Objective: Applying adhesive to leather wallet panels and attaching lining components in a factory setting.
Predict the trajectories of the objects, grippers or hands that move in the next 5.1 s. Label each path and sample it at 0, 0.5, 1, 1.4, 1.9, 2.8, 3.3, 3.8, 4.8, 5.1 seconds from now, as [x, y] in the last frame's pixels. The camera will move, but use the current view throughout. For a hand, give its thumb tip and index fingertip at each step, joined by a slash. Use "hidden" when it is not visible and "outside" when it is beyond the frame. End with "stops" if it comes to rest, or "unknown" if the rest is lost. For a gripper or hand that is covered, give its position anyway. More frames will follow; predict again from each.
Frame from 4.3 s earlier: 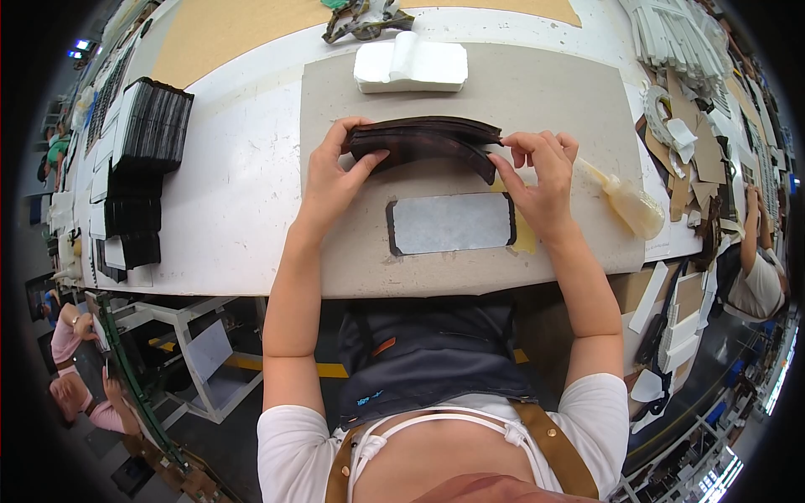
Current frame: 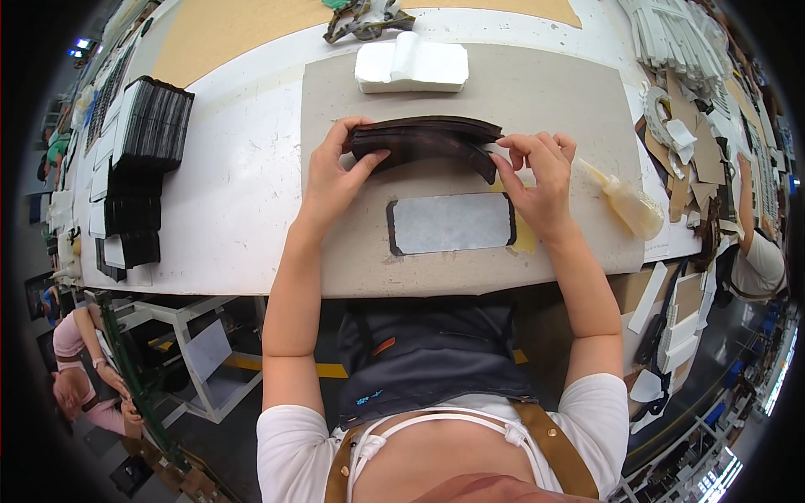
stack of dark plaid leather panels: [424, 140] [424, 140] [424, 140] [424, 140] [424, 139] [426, 138] [435, 137] [429, 117] [441, 131] [439, 132]

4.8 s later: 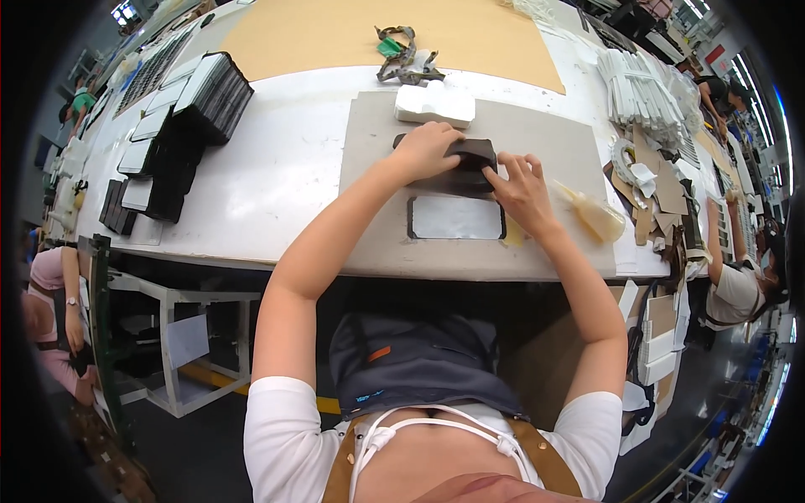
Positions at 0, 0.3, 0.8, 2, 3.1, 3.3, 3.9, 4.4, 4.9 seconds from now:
stack of dark plaid leather panels: [448, 161] [446, 162] [446, 160] [442, 154] [445, 144] stops
left hand: [460, 162]/[461, 130] [444, 147]/[458, 138] [451, 166]/[467, 139] [451, 161]/[474, 139] [407, 161]/[403, 132] [413, 204]/[418, 176] [469, 269]/[468, 213] [476, 276]/[486, 225] [474, 263]/[478, 222]
right hand: [499, 182]/[491, 173] [498, 181]/[485, 161] [503, 176]/[498, 169] [496, 147]/[493, 140] [513, 173]/[517, 159] [563, 199]/[570, 187] [610, 265]/[629, 254] [599, 317]/[624, 313] [642, 360]/[663, 360]

